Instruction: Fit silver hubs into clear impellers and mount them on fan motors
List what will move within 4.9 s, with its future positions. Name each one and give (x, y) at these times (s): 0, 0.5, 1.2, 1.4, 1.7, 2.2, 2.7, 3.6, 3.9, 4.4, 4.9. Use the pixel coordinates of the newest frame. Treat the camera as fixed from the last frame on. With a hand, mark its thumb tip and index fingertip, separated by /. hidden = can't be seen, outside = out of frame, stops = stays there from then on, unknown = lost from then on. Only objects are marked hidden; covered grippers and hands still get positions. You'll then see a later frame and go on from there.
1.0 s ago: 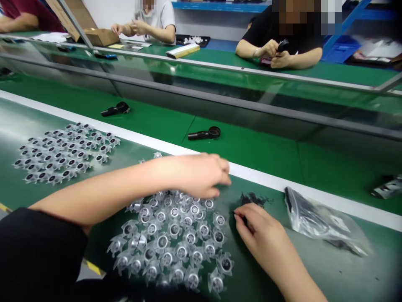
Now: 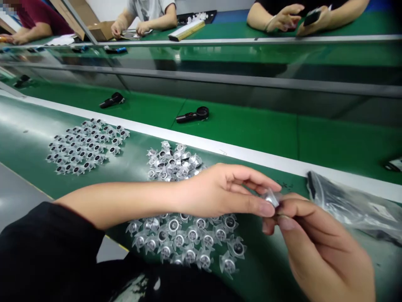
black handheld fan body: (394, 164) (394, 164) (394, 164) (394, 164) (394, 164) (376, 116) (295, 193) (299, 203) (299, 200) (299, 200) (286, 201)
clear impeller with silver hub: (271, 200) (275, 212) (299, 208) (326, 205) outside (372, 182) (278, 198) (287, 205) (285, 203) (288, 205) (278, 208)
left hand: (275, 210)/(285, 192) (280, 235)/(277, 208) (304, 222)/(282, 197) (334, 208)/(300, 188) (344, 141)/(317, 136) (318, 140)/(309, 131) (254, 196)/(280, 167) (246, 197)/(282, 173) (254, 199)/(281, 171) (240, 194)/(283, 171) (233, 199)/(271, 174)

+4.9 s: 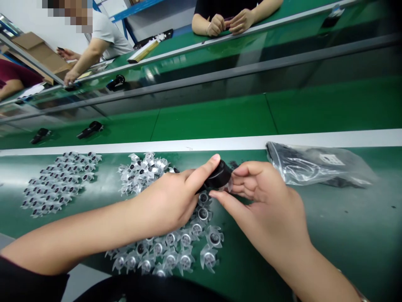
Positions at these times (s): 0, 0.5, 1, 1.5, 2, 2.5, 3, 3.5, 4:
black handheld fan body: (217, 176) (199, 171) (187, 167) (194, 177) (194, 182) (192, 185) (176, 113) (106, 119) (106, 119)
clear impeller with silver hub: (226, 185) (221, 185) (225, 182) (225, 186) (216, 193) (221, 195) hidden hidden hidden
left hand: (194, 190)/(215, 155) (200, 195)/(214, 156) (199, 195)/(211, 149) (195, 200)/(208, 152) (188, 204)/(204, 161) (188, 193)/(209, 153) (184, 127)/(182, 105) (180, 207)/(182, 195) (181, 199)/(191, 166)
right hand: (218, 190)/(234, 178) (228, 197)/(230, 179) (220, 198)/(226, 170) (224, 198)/(224, 180) (217, 199)/(212, 183) (228, 174)/(222, 168) (229, 176)/(230, 178) (218, 191)/(218, 192) (213, 186)/(216, 195)

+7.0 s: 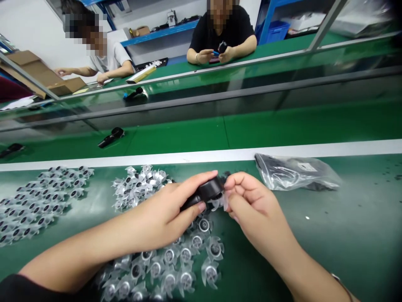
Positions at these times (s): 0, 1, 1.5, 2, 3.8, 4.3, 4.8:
black handheld fan body: (206, 190) (198, 204) (166, 177) (144, 164) (117, 137) stops
clear impeller with silver hub: (219, 201) (204, 216) (176, 188) (160, 172) hidden hidden hidden
left hand: (202, 203)/(214, 174) (209, 228)/(201, 206) (186, 195)/(177, 186) (170, 178)/(165, 173) outside/(101, 245) (106, 296)/(82, 234) (152, 184)/(167, 170)
right hand: (223, 194)/(226, 193) (211, 211)/(209, 191) (220, 183)/(222, 180) (218, 180)/(221, 183) unknown

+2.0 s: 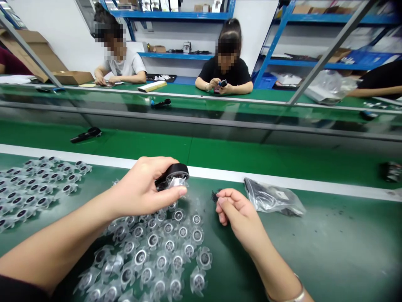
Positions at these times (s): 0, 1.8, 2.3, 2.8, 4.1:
black handheld fan body: (173, 174) (129, 141) stops
left hand: (186, 187)/(180, 182) outside/(96, 244) (94, 299)/(78, 231) (157, 191)/(171, 179) (167, 207)/(183, 187)

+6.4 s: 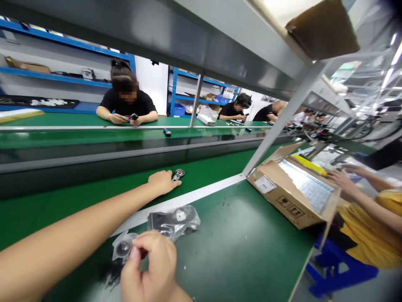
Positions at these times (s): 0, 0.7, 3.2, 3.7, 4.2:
black handheld fan body: (178, 175) (43, 286) outside outside outside
clear impeller with silver hub: (124, 247) (85, 301) hidden outside outside
left hand: (178, 182)/(173, 178) (56, 301)/(86, 247) unknown
right hand: (135, 259)/(132, 248) (102, 274)/(107, 272) outside unknown

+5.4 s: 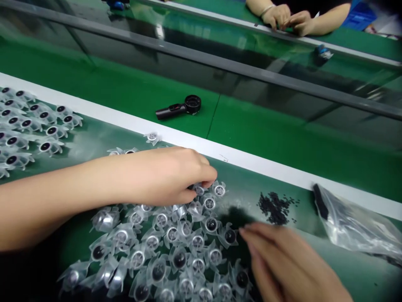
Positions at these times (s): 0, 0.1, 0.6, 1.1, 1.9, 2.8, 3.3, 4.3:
clear impeller with silver hub: (219, 190) (219, 190) (239, 190) (232, 167) stops
clear impeller with silver hub: (210, 203) (210, 203) (214, 189) (214, 194) (214, 194) hidden hidden hidden
left hand: (193, 188)/(200, 191) (201, 183)/(204, 187) (215, 196)/(211, 184) (209, 190)/(208, 185) (177, 204)/(184, 197) (214, 192)/(208, 207) (206, 258)/(223, 217) (212, 260)/(221, 218)

